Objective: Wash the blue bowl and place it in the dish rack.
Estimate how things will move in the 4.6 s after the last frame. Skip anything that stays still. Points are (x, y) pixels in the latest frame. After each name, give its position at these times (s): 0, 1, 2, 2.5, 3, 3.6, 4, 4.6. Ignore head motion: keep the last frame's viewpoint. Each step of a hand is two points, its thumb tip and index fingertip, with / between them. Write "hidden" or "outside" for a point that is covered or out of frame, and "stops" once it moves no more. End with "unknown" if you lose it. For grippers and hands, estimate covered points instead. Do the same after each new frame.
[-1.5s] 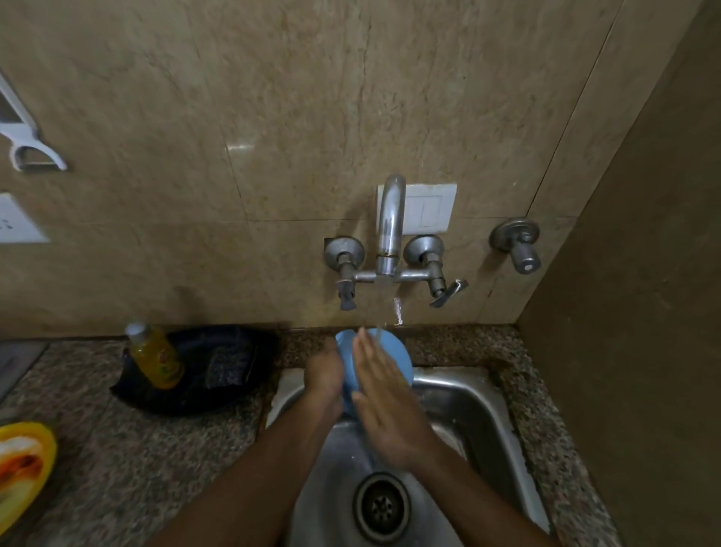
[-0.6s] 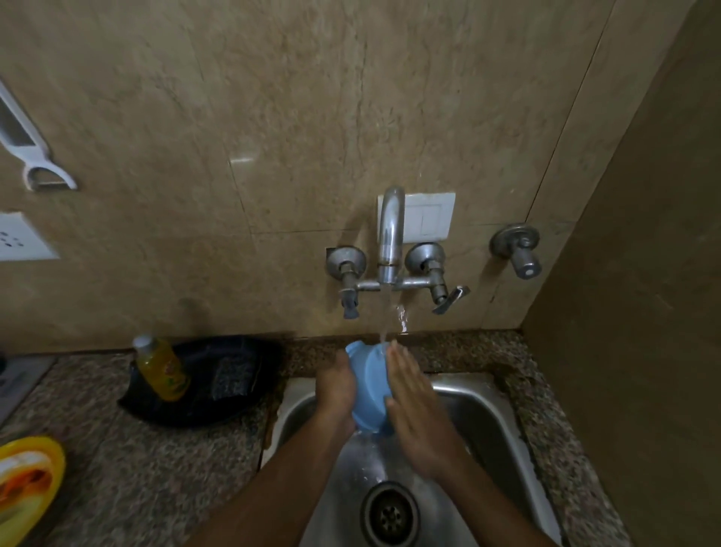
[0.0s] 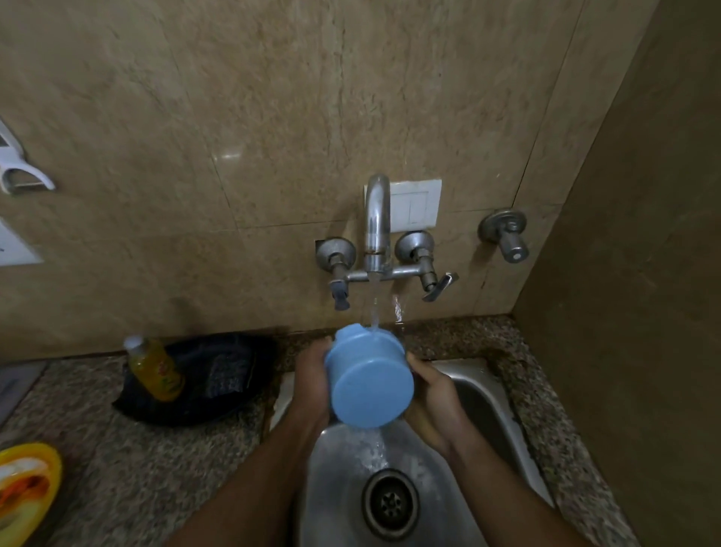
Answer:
blue plastic bowl: (370, 378) (363, 358) (344, 372) (387, 361) (370, 354) (356, 362) (382, 365) (391, 371)
left hand: (335, 342)/(358, 357) (351, 338)/(357, 349) (326, 371)/(342, 369) (356, 350)/(368, 352) (336, 359)/(347, 358) (329, 370)/(346, 355) (342, 347)/(358, 345) (358, 358)/(358, 336)
right hand: (410, 354)/(389, 356) (373, 360)/(368, 323) (363, 376)/(370, 335) (421, 360)/(404, 352) (400, 362)/(384, 355) (389, 372)/(378, 348) (424, 341)/(395, 350) (418, 353)/(398, 352)

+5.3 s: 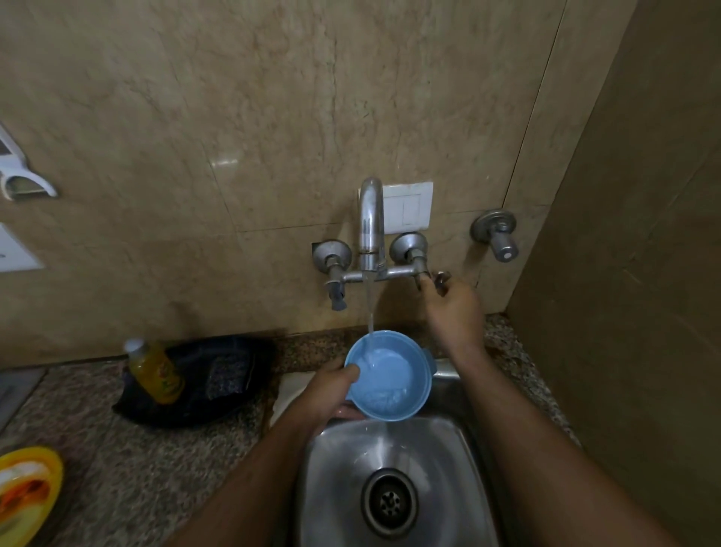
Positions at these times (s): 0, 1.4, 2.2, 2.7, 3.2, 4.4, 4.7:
blue plastic bowl: (389, 376) (339, 415) (342, 407) (345, 415) (339, 409) outside outside
left hand: (357, 374)/(363, 363) (313, 427)/(316, 385) (319, 421)/(302, 365) (318, 413)/(322, 384) (316, 402)/(316, 369) outside outside
right hand: (423, 274)/(427, 292) (359, 449)/(365, 376) (361, 436)/(380, 354) (365, 416)/(379, 346) (361, 413)/(379, 345) outside outside

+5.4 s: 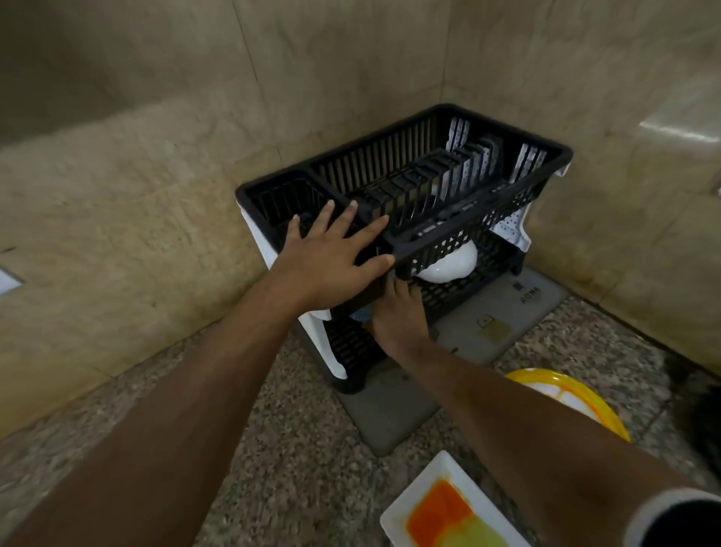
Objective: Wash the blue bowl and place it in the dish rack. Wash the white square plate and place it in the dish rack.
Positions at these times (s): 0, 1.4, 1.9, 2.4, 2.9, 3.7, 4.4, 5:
white square plate: (453, 519) (453, 519) (453, 519) (462, 534) outside outside hidden hidden
left hand: (389, 255)/(385, 213) (385, 250)/(376, 205) (401, 492)/(386, 462) (406, 509)/(395, 504) outside outside unknown
right hand: (378, 328)/(381, 298) (428, 336)/(437, 305) (538, 522)/outside outside outside unknown

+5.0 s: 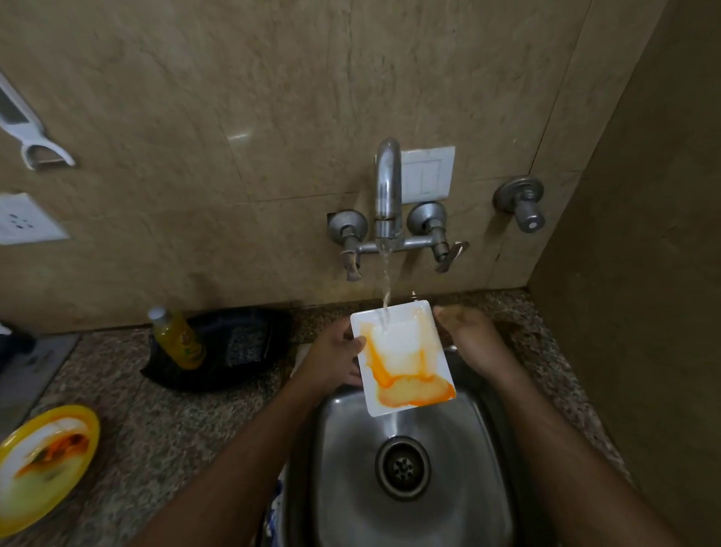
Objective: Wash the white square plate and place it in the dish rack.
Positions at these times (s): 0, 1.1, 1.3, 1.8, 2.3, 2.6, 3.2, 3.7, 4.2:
white square plate: (402, 358) (396, 359) (391, 355) (401, 340) (403, 333) (405, 348) (408, 362) (403, 363) (406, 357)
left hand: (361, 339)/(367, 326) (370, 320)/(377, 317) (369, 314)/(374, 310) (374, 307)/(384, 297) (374, 302)/(382, 292) (377, 314)/(389, 306) (383, 323)/(394, 325) (376, 326)/(389, 325) (376, 322)/(392, 327)
right hand: (434, 307)/(431, 328) (387, 371)/(391, 325) (404, 363)/(415, 322) (405, 368)/(405, 323) (417, 403)/(402, 351) (458, 357)/(457, 332) (381, 372)/(391, 327) (378, 372)/(379, 326) (380, 362)/(384, 317)

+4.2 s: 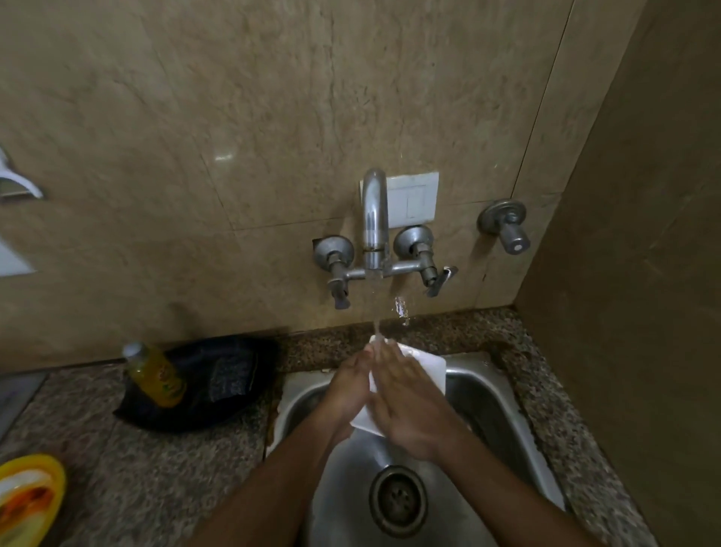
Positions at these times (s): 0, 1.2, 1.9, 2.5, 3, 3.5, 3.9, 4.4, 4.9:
white square plate: (399, 386) (389, 384) (371, 383) (366, 377) (361, 374) (361, 378) (353, 364) (364, 358) (372, 353)
left hand: (366, 351)/(383, 355) (361, 345)/(379, 353) (341, 344)/(356, 350) (335, 339)/(348, 345) (329, 339)/(343, 346) (330, 338)/(344, 345) (321, 332)/(338, 340) (328, 324)/(345, 334) (337, 320)/(352, 328)
right hand: (372, 394)/(375, 345) (368, 407)/(368, 355) (366, 407)/(370, 358) (371, 391)/(384, 345) (368, 389)/(378, 342) (371, 395)/(381, 349) (361, 437)/(358, 383) (370, 435)/(362, 382) (382, 438)/(373, 379)

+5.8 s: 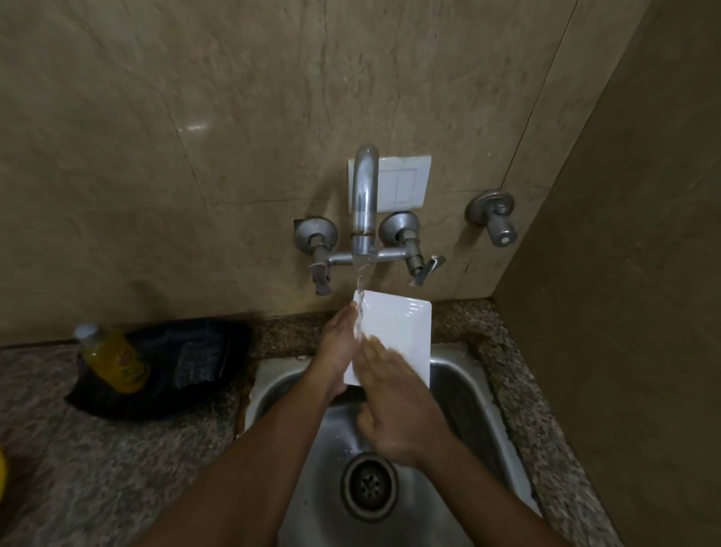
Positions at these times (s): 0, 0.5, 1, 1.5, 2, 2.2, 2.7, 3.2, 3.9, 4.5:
white square plate: (391, 339) (381, 359) (366, 357) (378, 362) (379, 346) (379, 348) (370, 355) (351, 358) (359, 357) (377, 363)
left hand: (356, 303)/(373, 311) (349, 328)/(368, 334) (334, 325)/(350, 332) (347, 324)/(365, 330) (346, 310)/(358, 310) (344, 317)/(357, 314) (333, 332)/(354, 349) (331, 341)/(339, 330) (336, 346)/(343, 331) (351, 358)/(357, 340)
right hand: (364, 410)/(356, 346) (368, 378)/(363, 331) (343, 385)/(355, 334) (357, 374)/(367, 328) (368, 402)/(347, 362) (414, 370)/(420, 345) (396, 361)/(391, 358) (385, 372)/(367, 335) (343, 367)/(349, 321) (403, 355)/(412, 330)

